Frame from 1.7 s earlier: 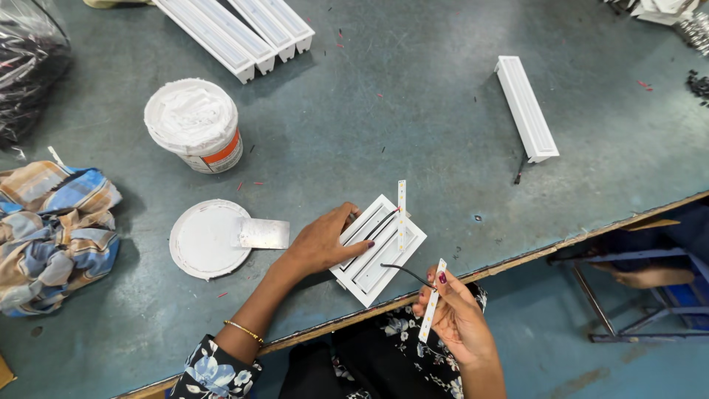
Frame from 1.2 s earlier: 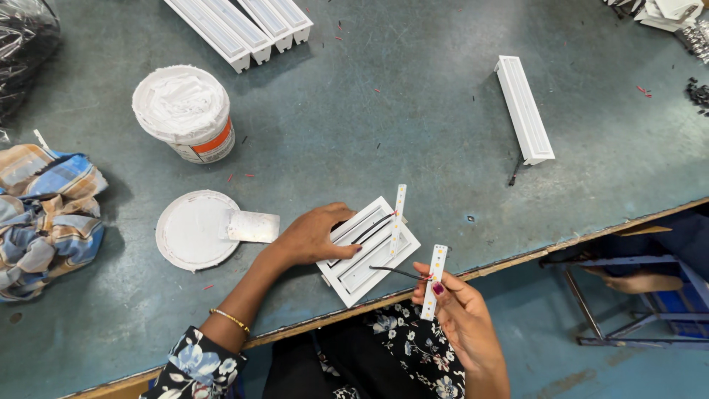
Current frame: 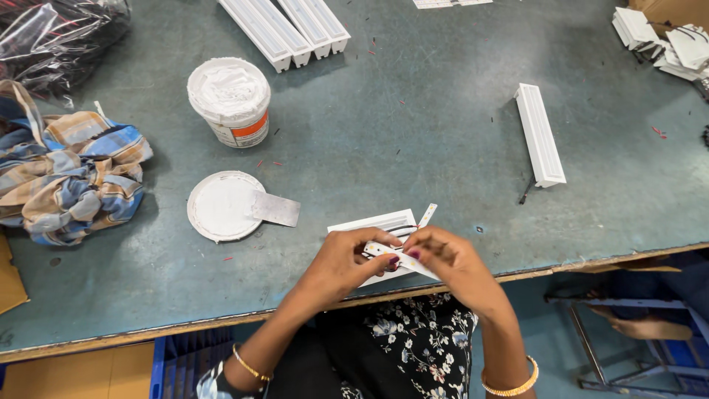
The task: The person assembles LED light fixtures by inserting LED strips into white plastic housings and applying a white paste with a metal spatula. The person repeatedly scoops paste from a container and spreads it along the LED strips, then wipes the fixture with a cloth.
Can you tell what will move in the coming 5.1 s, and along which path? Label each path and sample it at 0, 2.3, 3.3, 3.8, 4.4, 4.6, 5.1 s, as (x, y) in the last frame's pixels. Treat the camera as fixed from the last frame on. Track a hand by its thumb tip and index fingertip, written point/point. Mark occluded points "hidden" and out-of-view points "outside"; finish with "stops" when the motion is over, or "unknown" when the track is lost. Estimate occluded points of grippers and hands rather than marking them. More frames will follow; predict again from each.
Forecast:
white double-channel light housing: (374, 242) (399, 232) (400, 260) (405, 255) stops
white LED strip with black wire: (423, 222) hidden (413, 246) (413, 236) (414, 223) (414, 228) (408, 230)
white LED strip with black wire: (401, 259) (437, 211) (457, 262) (459, 268) (466, 266) (465, 265) (471, 272)
left hand: (393, 259)/(398, 246) (387, 260)/(392, 205) (377, 303)/(370, 231) (409, 248)/(400, 241) (403, 229)/(406, 220) (399, 241)/(404, 235) (387, 243)/(394, 237)
right hand: (415, 254)/(406, 249) (439, 214)/(443, 189) (448, 261)/(446, 249) (454, 267)/(455, 254) (459, 266)/(460, 252) (461, 266)/(462, 254) (467, 272)/(470, 259)

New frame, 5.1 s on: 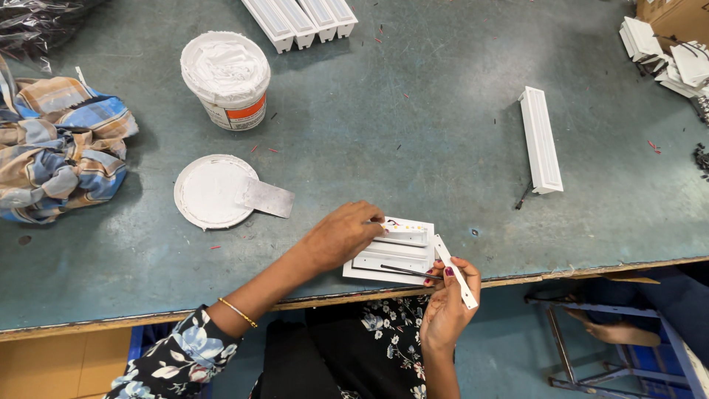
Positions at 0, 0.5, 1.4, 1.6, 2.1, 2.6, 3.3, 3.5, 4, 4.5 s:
white double-channel light housing: (390, 250) (390, 250) (390, 250) (390, 250) (390, 247) (396, 250) (413, 269) (411, 271) (415, 270) (408, 264)
white LED strip with black wire: (397, 226) (400, 232) (400, 233) (400, 233) (392, 235) (401, 232) (419, 253) (418, 255) (421, 254) (415, 248)
white LED strip with black wire: (455, 272) (456, 271) (458, 271) (458, 270) (438, 266) (433, 258) (456, 313) (475, 318) (447, 295) (426, 284)
left hand: (374, 238)/(382, 232) (379, 239)/(390, 238) (380, 241)/(383, 235) (382, 247)/(386, 234) (398, 275)/(399, 230) (381, 288)/(401, 205) (405, 313)/(424, 227) (401, 315)/(421, 229) (411, 321)/(421, 226) (399, 309)/(412, 223)
right hand: (451, 271)/(455, 259) (451, 272)/(454, 259) (452, 270)/(452, 256) (451, 269)/(451, 255) (436, 271)/(430, 252) (439, 268)/(425, 248) (459, 325)/(434, 295) (472, 328)/(454, 299) (440, 306)/(430, 279) (425, 286)/(418, 276)

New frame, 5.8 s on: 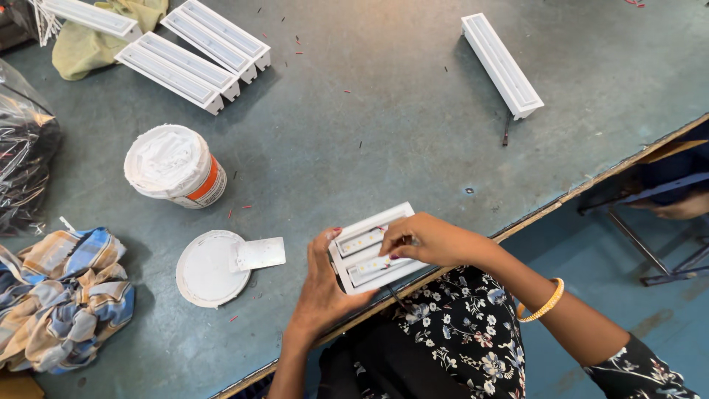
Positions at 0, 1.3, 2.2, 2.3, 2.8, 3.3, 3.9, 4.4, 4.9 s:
white double-channel light housing: (377, 248) (375, 236) (376, 236) (378, 235) (383, 234) (389, 229) (389, 221) stops
white LED strip with black wire: (370, 237) (357, 220) stops
white LED strip with black wire: (381, 265) (389, 255) (390, 255) (392, 255) (392, 254) (404, 245) hidden hidden (406, 235)
flat metal spatula: (258, 254) (258, 254) (258, 254) (258, 254) (270, 245) (197, 196) (166, 148) (170, 148) (159, 147)
left hand: (375, 290)/(334, 229) (376, 283)/(370, 265) (376, 281)/(370, 263) (375, 281)/(370, 263) (380, 276)/(378, 257) (385, 271)/(380, 257) (380, 260)/(383, 249) stops
right hand: (394, 259)/(381, 254) (397, 336)/(361, 316) (291, 394)/(247, 378) outside/(227, 393) (285, 251)/(282, 228) (213, 181)/(213, 175) (175, 143)/(173, 137) (177, 144)/(175, 136) (163, 142)/(150, 129)

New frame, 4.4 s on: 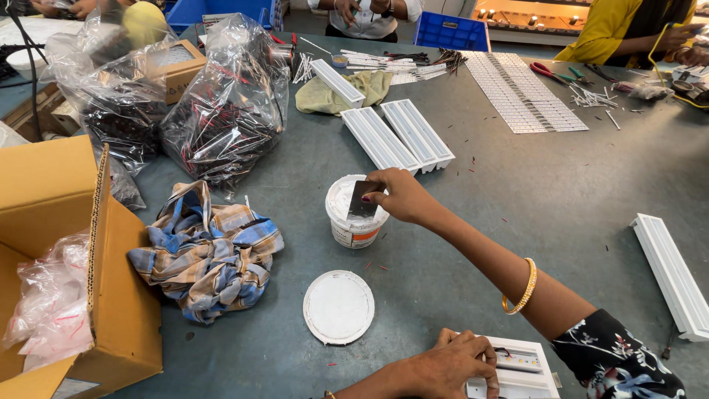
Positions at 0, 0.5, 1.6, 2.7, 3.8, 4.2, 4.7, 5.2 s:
white double-channel light housing: (507, 371) (508, 372) (506, 382) stops
flat metal spatula: (363, 199) (361, 197) (512, 270) outside outside outside outside outside
right hand: (366, 199)/(366, 192) (362, 193)/(359, 179) (527, 274)/(522, 258) outside outside outside outside outside

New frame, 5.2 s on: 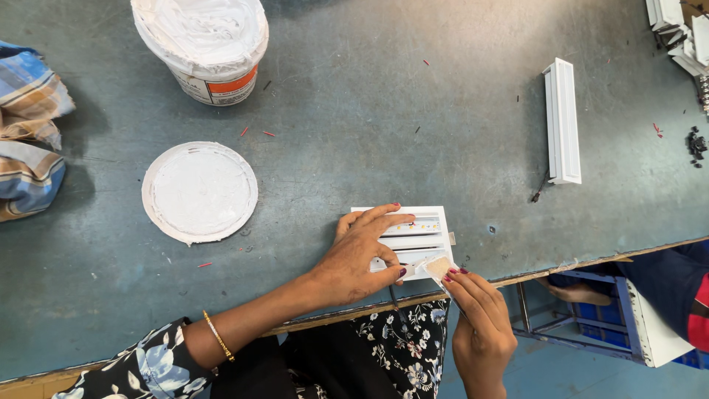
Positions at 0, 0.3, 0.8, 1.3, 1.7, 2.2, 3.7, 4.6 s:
flat metal spatula: (442, 272) (437, 274) (445, 273) (444, 278) (441, 273) (442, 274) (411, 290) (475, 282)
left hand: (403, 277)/(391, 283) (401, 275)/(392, 283) (400, 276)/(393, 284) (401, 275)/(392, 285) (401, 274)/(392, 283) (402, 276)/(396, 283) (392, 288)/(397, 283) (398, 306)/(402, 280)
right hand: (465, 296)/(451, 277) (459, 300)/(446, 280) (465, 298)/(455, 279) (460, 306)/(450, 285) (460, 302)/(449, 280) (461, 305)/(449, 283) (415, 320)/(412, 296) (476, 291)/(494, 279)

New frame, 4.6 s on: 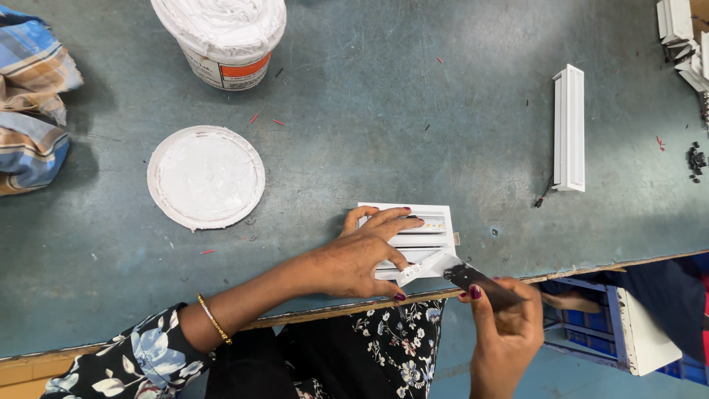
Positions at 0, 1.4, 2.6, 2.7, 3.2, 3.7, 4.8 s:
flat metal spatula: (476, 283) (452, 259) (465, 264) (463, 259) (458, 286) (429, 281) (423, 280)
right hand: (477, 292)/(496, 280) (457, 256)/(471, 227) (472, 260)/(489, 237) (471, 258)/(488, 234) (479, 301)/(485, 296) (457, 309)/(437, 290) (455, 310)/(436, 291)

